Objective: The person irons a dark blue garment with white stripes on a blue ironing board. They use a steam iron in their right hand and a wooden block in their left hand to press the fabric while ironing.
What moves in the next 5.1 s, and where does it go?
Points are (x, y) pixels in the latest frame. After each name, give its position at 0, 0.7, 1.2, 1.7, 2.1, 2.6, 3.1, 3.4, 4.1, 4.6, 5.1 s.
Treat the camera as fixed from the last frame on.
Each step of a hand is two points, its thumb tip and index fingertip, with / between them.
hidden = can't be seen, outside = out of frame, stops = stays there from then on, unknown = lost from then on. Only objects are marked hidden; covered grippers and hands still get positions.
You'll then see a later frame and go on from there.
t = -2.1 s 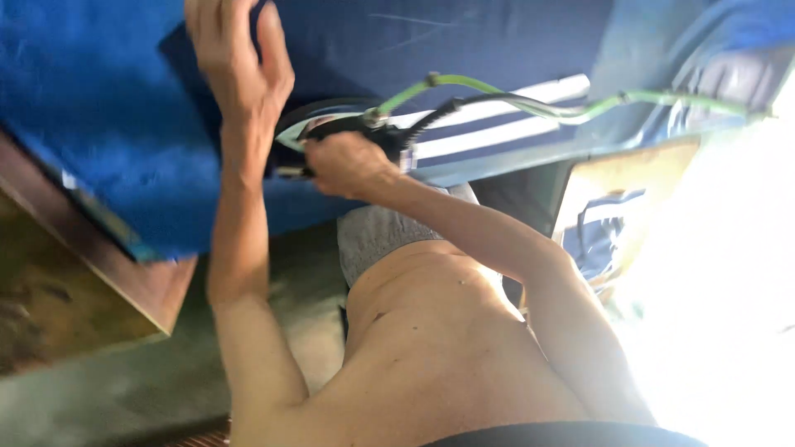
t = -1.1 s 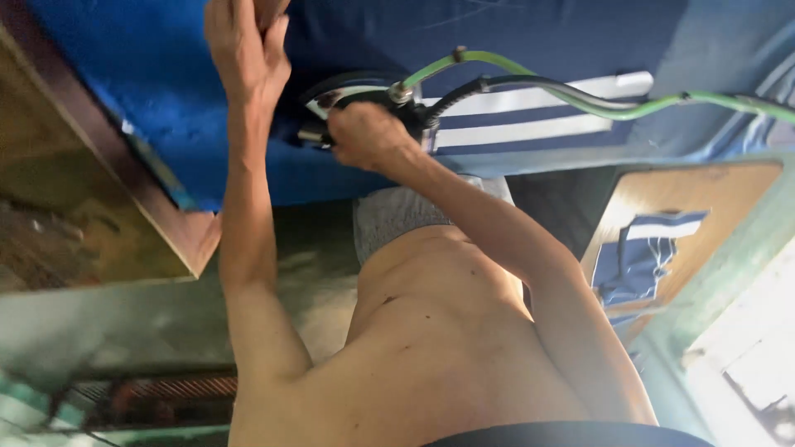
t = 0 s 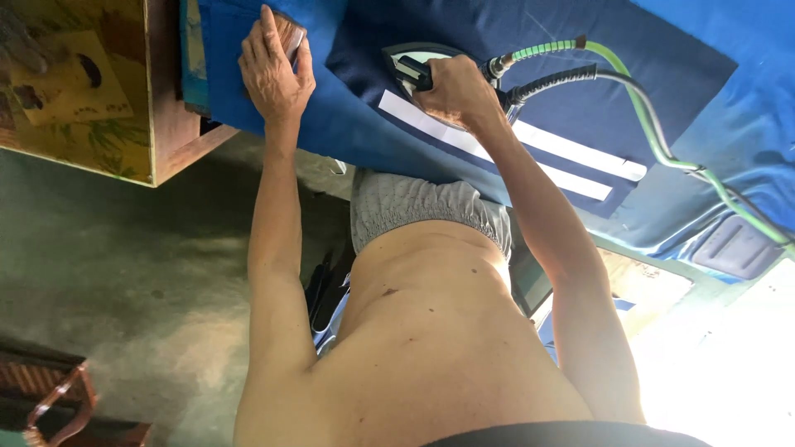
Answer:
wooden block: (284, 45) (273, 58) (273, 58) (283, 37) (284, 28) (289, 24) (279, 23) (281, 27) (284, 30) (281, 26) (279, 23)
left hand: (304, 36)/(262, 8) (458, 112)/(437, 89) (450, 116)/(431, 91) (307, 29)/outside (306, 15)/outside (311, 12)/outside (302, 15)/outside (301, 16)/outside (304, 18)/outside (304, 17)/outside (303, 15)/outside
right hand: (415, 93)/(431, 86) (422, 48)/(427, 72) (406, 64)/(425, 77) (404, 97)/(422, 81) (403, 92)/(417, 80) (407, 95)/(418, 81) (412, 84)/(422, 75) stops

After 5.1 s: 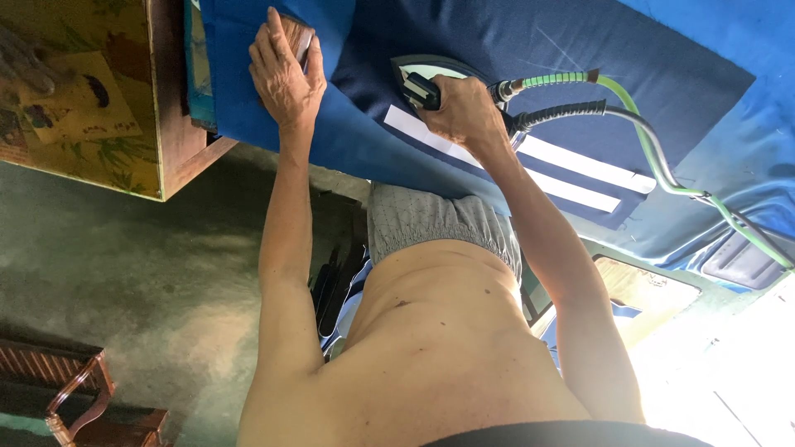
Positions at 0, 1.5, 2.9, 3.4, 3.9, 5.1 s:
steam iron with green hose: (450, 96) (448, 94) (448, 96) (467, 111) (576, 155) (547, 151)
wooden block: (291, 47) (291, 51) (299, 56) (366, 67) (443, 97) (488, 106)
left hand: (314, 37)/(270, 13) (315, 49)/(272, 21) (324, 44)/(282, 25) (405, 81)/(391, 36) (461, 119)/(487, 91) (510, 113)/(515, 85)
right hand: (424, 108)/(434, 102) (421, 112)/(428, 96) (420, 111)/(430, 94) (440, 137)/(445, 122) (548, 168)/(557, 150) (514, 164)/(526, 152)

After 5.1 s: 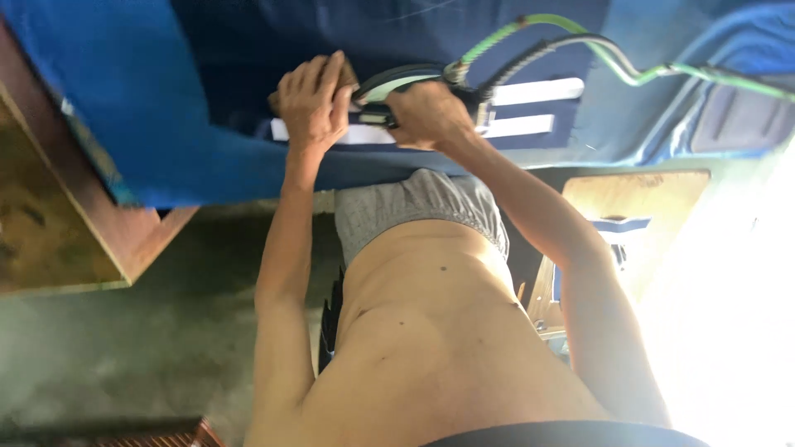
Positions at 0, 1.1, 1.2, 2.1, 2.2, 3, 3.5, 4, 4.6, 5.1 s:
steam iron with green hose: (420, 103) (421, 103) (422, 101) (407, 107) (406, 104) (403, 100) (405, 106) (402, 99) (405, 103) (425, 103)
wooden block: (314, 89) (320, 87) (317, 87) (277, 76) (277, 75) (276, 77) (273, 77) (275, 77) (276, 76) (303, 80)
left hand: (348, 85)/(340, 56) (352, 88)/(342, 52) (352, 87)/(341, 52) (312, 69)/(280, 38) (312, 69)/(280, 38) (311, 68)/(279, 37) (310, 69)/(276, 37) (312, 67)/(277, 37) (312, 67)/(279, 36) (343, 84)/(320, 47)
right hand: (391, 130)/(402, 113) (384, 128)/(400, 121) (384, 129)/(400, 120) (389, 131)/(404, 123) (389, 128)/(403, 122) (381, 127)/(394, 119) (385, 139)/(396, 126) (383, 125)/(395, 117) (386, 138)/(392, 122) (407, 133)/(408, 122)

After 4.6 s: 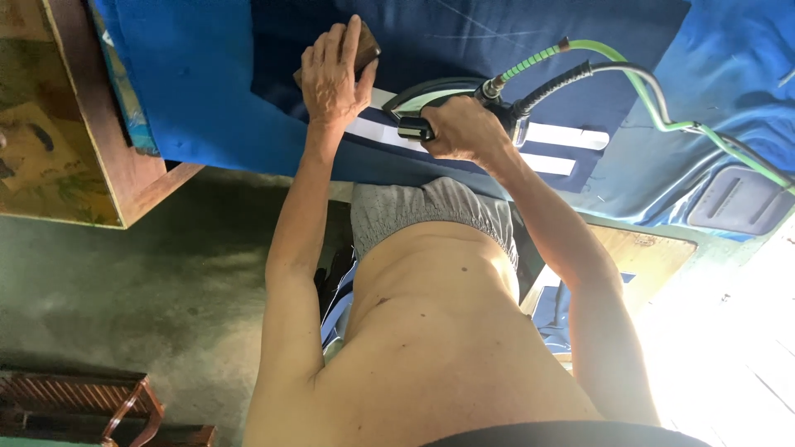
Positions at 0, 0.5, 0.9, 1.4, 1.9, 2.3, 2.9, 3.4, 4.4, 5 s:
steam iron with green hose: (455, 113) (473, 118) (540, 125) stops
wooden block: (338, 57) (360, 67) (419, 103) (425, 90) (437, 94) (411, 82) (405, 77) stops
left hand: (374, 57)/(355, 20) (397, 80)/(388, 40) (446, 123)/(458, 90) (461, 102)/(463, 67) (472, 99)/(469, 66) (447, 83)/(440, 50) (424, 99)/(460, 85) (431, 125)/(442, 108) (431, 130)/(441, 126) (365, 182)/(364, 186)
right hand: (428, 143)/(437, 128) (450, 142)/(452, 132) (517, 138)/(524, 133) (508, 147)/(521, 141) (515, 146)/(528, 144) (513, 147)/(528, 144) (515, 147)/(526, 145) (517, 149)/(530, 145) (515, 146)/(526, 144) (512, 153)/(530, 147)

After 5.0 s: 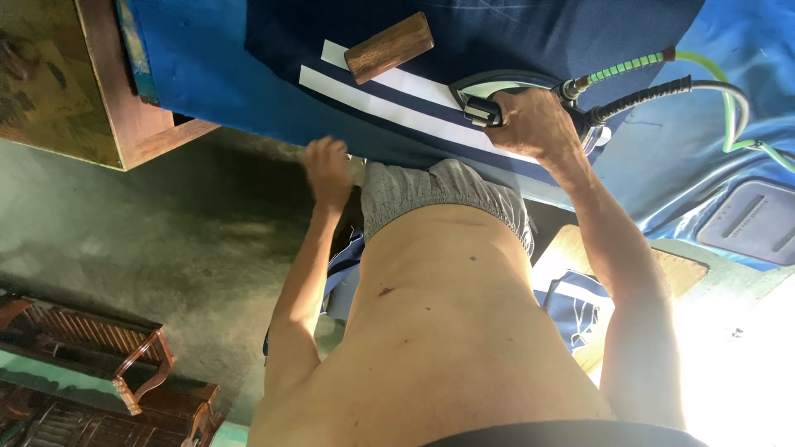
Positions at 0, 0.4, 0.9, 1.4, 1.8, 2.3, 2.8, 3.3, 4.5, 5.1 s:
steam iron with green hose: (523, 109) (523, 112) (521, 109) (524, 102) (518, 112) (520, 104) (520, 102) (520, 103) (626, 154) (557, 181)
wooden block: (389, 47) (389, 47) (401, 41) (404, 38) (395, 41) (401, 38) (401, 38) (401, 40) (492, 117) (433, 64)
left hand: (345, 150)/(345, 155) (339, 134)/(335, 123) (427, 54)/(417, 8) (428, 49)/(416, 6) (425, 48)/(411, 4) (428, 50)/(414, 6) (428, 49)/(415, 5) (429, 52)/(417, 9) (497, 133)/(535, 109) (465, 104)/(485, 67)
right hand: (490, 133)/(509, 129) (491, 137)/(507, 130) (490, 126)/(505, 124) (491, 117)/(505, 111) (487, 133)/(502, 128) (487, 126)/(503, 118) (487, 125)/(505, 116) (487, 128)/(504, 120) (624, 129)/(622, 148) (536, 166)/(551, 179)

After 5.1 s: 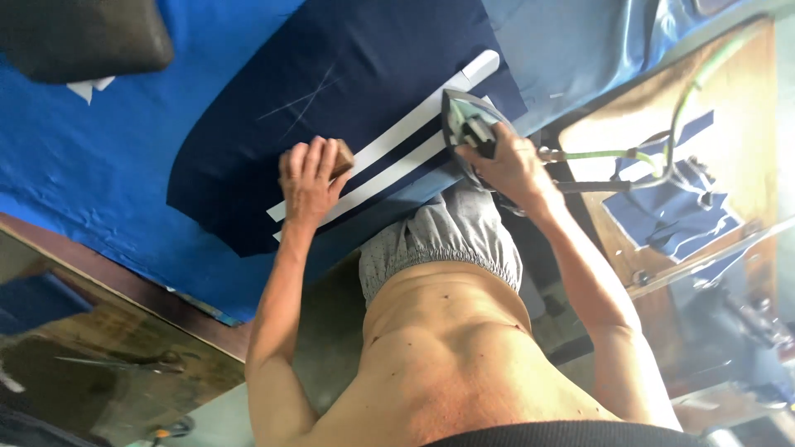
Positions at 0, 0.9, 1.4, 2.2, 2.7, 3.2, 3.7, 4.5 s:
steam iron with green hose: (482, 139) (486, 136) (486, 135) (496, 121) (490, 122) (492, 115) (490, 115) (459, 99)
left hand: (357, 171)/(339, 139) (484, 62)/(460, 74) (470, 61)/(459, 71) (461, 47)/(450, 49) unknown
right hand: (449, 152)/(479, 138) (461, 140)/(470, 141) (462, 146)/(470, 150) (472, 131)/(479, 144) (471, 126)/(481, 145) (476, 127)/(480, 139) (477, 125)/(482, 139) (434, 117)/(454, 117)

